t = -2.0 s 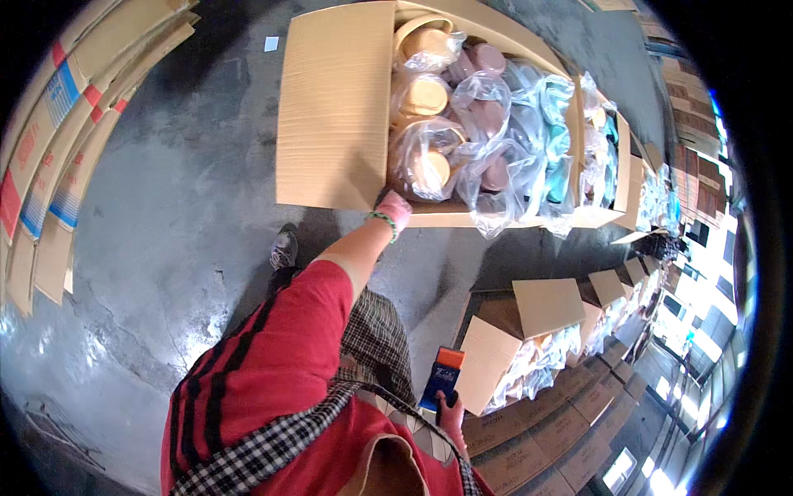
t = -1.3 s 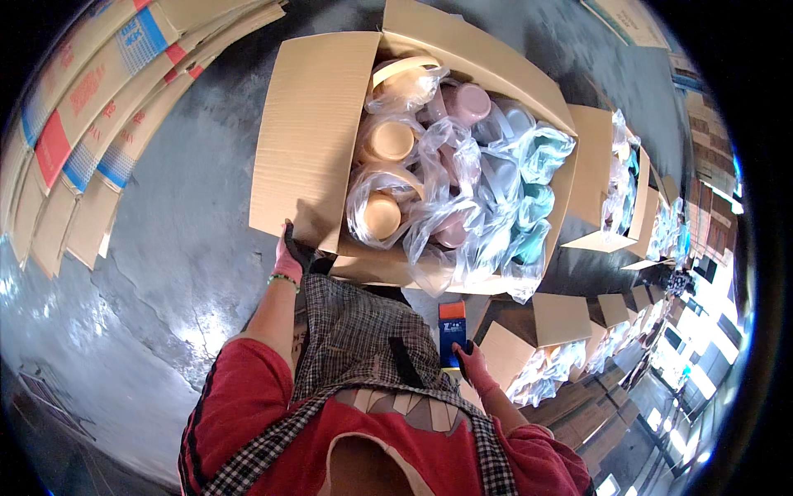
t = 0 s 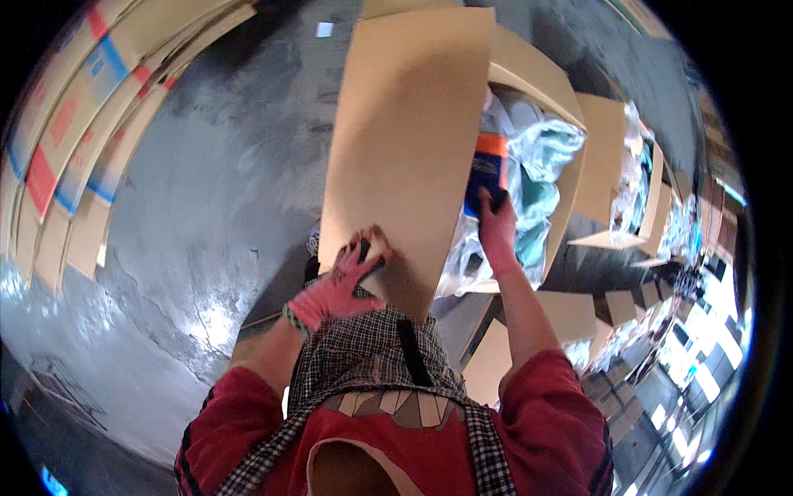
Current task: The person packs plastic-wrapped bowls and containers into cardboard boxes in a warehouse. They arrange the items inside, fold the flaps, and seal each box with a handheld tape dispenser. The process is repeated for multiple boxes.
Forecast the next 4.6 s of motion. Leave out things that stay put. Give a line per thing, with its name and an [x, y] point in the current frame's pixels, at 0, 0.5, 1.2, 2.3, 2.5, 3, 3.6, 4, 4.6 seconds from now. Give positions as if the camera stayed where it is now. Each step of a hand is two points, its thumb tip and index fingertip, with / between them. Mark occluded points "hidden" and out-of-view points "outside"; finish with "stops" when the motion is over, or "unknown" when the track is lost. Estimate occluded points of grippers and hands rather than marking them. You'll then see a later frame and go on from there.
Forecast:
blue and orange tape dispenser: [486, 174] [512, 328] [520, 292] [546, 226] [547, 244] [509, 203] [597, 184] [549, 202] [597, 118]
cardboard box of wrapped containers: [446, 167] [465, 177] [468, 192] [467, 220] [468, 224] [455, 227] [475, 190] [474, 170] [485, 161]
left hand: [380, 303]/[374, 242] [394, 219]/[378, 179] [393, 183]/[381, 161] [432, 197]/[407, 168] [392, 208]/[367, 187] [302, 269]/[301, 270] [444, 253]/[406, 217] [471, 198]/[428, 185] [469, 172]/[443, 177]
right hand: [483, 191]/[493, 193] [518, 316]/[513, 324] [534, 276]/[526, 274] [548, 235]/[543, 231] [553, 247]/[543, 238] [511, 210]/[509, 210] [594, 206]/[592, 198] [558, 206]/[548, 206] [596, 117]/[589, 116]

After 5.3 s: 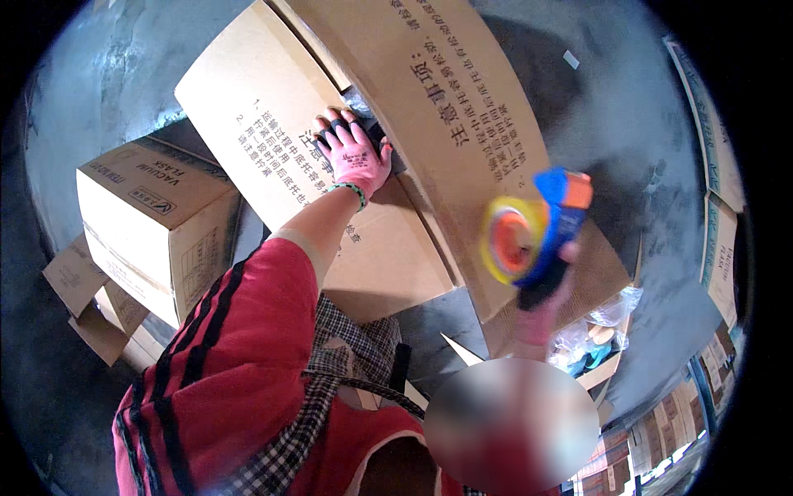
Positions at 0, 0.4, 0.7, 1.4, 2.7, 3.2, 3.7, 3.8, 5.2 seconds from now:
blue and orange tape dispenser: [539, 232] [487, 183] [488, 190] [413, 205] [356, 105] [345, 100] [472, 335] [464, 322] [418, 362]
cardboard box of wrapped containers: [378, 155] [374, 139] [373, 133] [377, 133] [382, 120] [392, 146] [378, 148] [378, 146] [394, 131]
left hand: [386, 145]/[345, 113] [384, 156]/[352, 117] [407, 100]/[406, 59] [400, 98]/[399, 78] outside/[275, 0] outside/[272, 4] [397, 161]/[386, 110] [430, 224]/[423, 174] [412, 291]/[423, 271]
right hand: [574, 245]/[554, 219] [509, 200]/[495, 197] [503, 204]/[495, 201] [419, 218]/[441, 220] [351, 118]/[384, 123] [331, 104]/[371, 119] [470, 345]/[490, 338] [463, 335]/[480, 331] [413, 369]/[411, 367]

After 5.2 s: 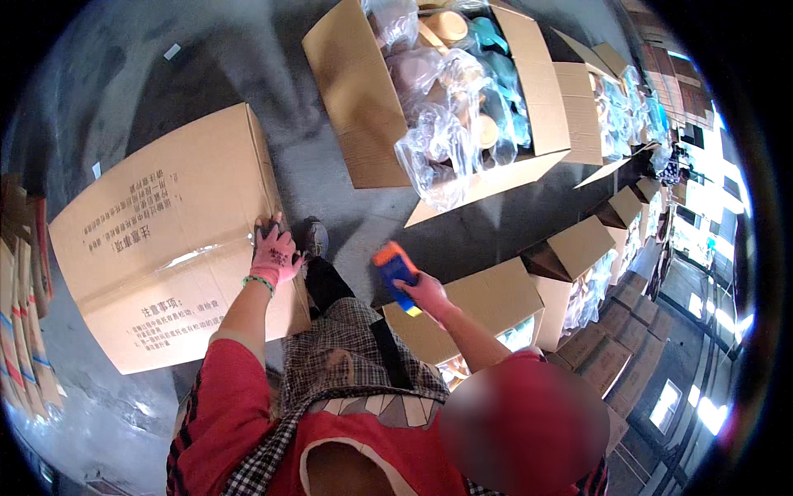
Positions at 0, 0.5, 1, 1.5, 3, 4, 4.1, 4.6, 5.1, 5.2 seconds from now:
blue and orange tape dispenser: [399, 275] [464, 368] [516, 298] [550, 259] [546, 105] [530, 73] [533, 71] [532, 19] outside [577, 18]
cardboard box of wrapped containers: [180, 242] [201, 241] stops
cardboard box of wrapped containers: [440, 99] [440, 99] [461, 101] [455, 83] [508, 116] [466, 82] [465, 80] [481, 69] [456, 90] [470, 86]
left hand: [299, 263]/[288, 247] [338, 286]/[316, 265] [378, 187]/[376, 188] [424, 210]/[406, 195] [492, 250]/[484, 226] [465, 54]/[433, 46] [457, 58]/[429, 47] [449, 65]/[425, 50] stops
right hand: [398, 285]/[408, 283] [456, 377]/[461, 384] [518, 310]/[515, 311] [561, 259]/[554, 260] [550, 106]/[545, 112] [536, 81]/[531, 79] [541, 75]/[535, 75] [530, 16]/[529, 16] [550, 2]/[536, 2] [589, 23]/[573, 19]

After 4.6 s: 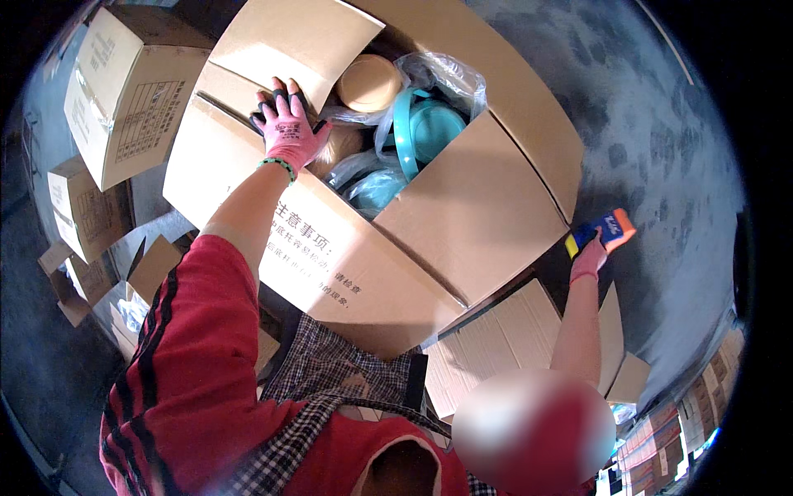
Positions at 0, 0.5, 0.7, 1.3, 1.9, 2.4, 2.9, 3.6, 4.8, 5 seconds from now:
blue and orange tape dispenser: [601, 234] [637, 202] [632, 302] [688, 254] [680, 236] [677, 245] [685, 240] [689, 238] [670, 260] [613, 297]
cardboard box of wrapped containers: [372, 167] [358, 171] [356, 184] [369, 200] [367, 213] [354, 204] [350, 194] [343, 224] [330, 216] [311, 242]
left hand: [328, 123]/[291, 81] [324, 117]/[286, 80] [326, 117]/[292, 77] [342, 162]/[355, 142] [263, 107]/[257, 83] [304, 74]/[268, 48] [321, 99]/[309, 92] [252, 175]/[248, 118] [273, 191]/[263, 156] [118, 208]/[111, 189]
right hand: [602, 230]/[604, 229] [636, 238]/[623, 218] [633, 331]/[629, 296] [669, 270]/[660, 271] [675, 252]/[673, 254] [674, 262]/[678, 255] [675, 264]/[679, 255] [679, 266]/[673, 263] [649, 285]/[649, 284] [582, 313]/[604, 319]

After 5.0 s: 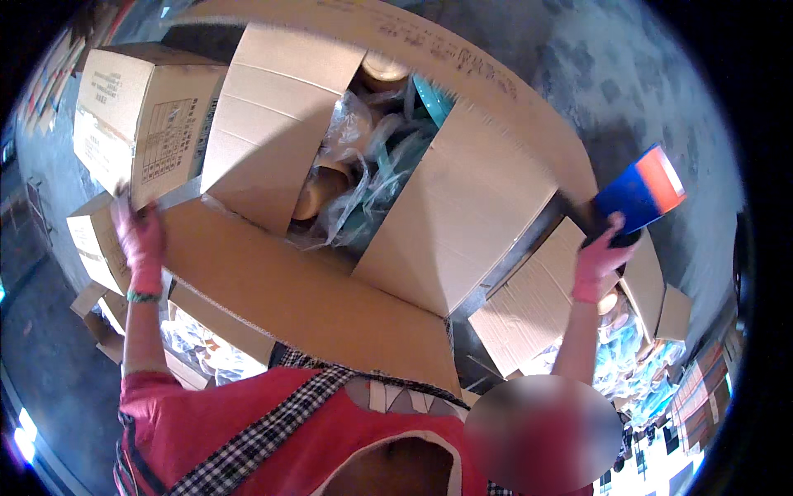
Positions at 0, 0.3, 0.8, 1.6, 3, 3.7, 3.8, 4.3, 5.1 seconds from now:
blue and orange tape dispenser: [637, 195] [503, 186] [455, 122] [422, 195] [414, 182] [415, 187] [415, 186] [363, 153] [288, 122]
cardboard box of wrapped containers: [365, 186] [376, 167] [362, 147] [348, 144] [320, 133] [320, 133] [320, 133] [320, 133] [369, 141]
left hand: [160, 203]/[150, 189] [260, 212]/[257, 203] [369, 153]/[352, 115] [361, 150]/[355, 126] [361, 153]/[371, 163] [380, 158]/[392, 168] [382, 161]/[392, 169] [219, 107]/[224, 106] [242, 80]/[238, 93]
right hand: [615, 215]/[636, 218] [507, 210]/[510, 198] [458, 139]/[470, 137] [425, 204]/[448, 194] [419, 188]/[450, 184] [420, 195]/[447, 186] [417, 195]/[443, 183] [368, 172]/[388, 140] [277, 122]/[310, 116]

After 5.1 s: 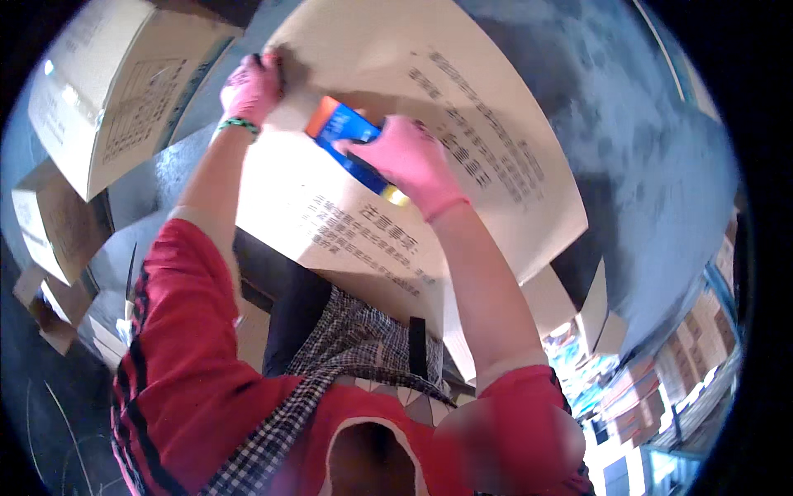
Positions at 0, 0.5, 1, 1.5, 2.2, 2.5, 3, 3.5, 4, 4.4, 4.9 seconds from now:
blue and orange tape dispenser: [353, 146] [527, 307] [509, 300] [499, 283] [489, 317] [524, 303] [463, 282] [282, 259] [143, 242] [142, 239] hidden
cardboard box of wrapped containers: [403, 167] [411, 190] [393, 171] [385, 169] [395, 153] [397, 111] stops
cardboard box of wrapped containers: [252, 332] [252, 332] [252, 332] [252, 332] [252, 332] [252, 332] [252, 332] [252, 332] [184, 344] [206, 310] [192, 317]
left hand: [272, 53]/[256, 66] [278, 75]/[247, 54] [484, 257]/[478, 229] [479, 289]/[486, 274] [458, 270]/[457, 242] [277, 293]/[279, 287] [375, 419]/[371, 417] [269, 375]/[271, 362] [209, 335]/[201, 337] [211, 319]/[213, 315] [208, 322]/[210, 318]
right hand: [345, 148]/[376, 144] [527, 324]/[542, 305] [513, 321]/[523, 304] [497, 296]/[509, 288] [486, 322]/[501, 312] [518, 318]/[532, 303] [479, 303]/[495, 278] [354, 328]/[370, 298] [138, 253]/[139, 227] [143, 251]/[139, 233] [96, 299]/[102, 293]

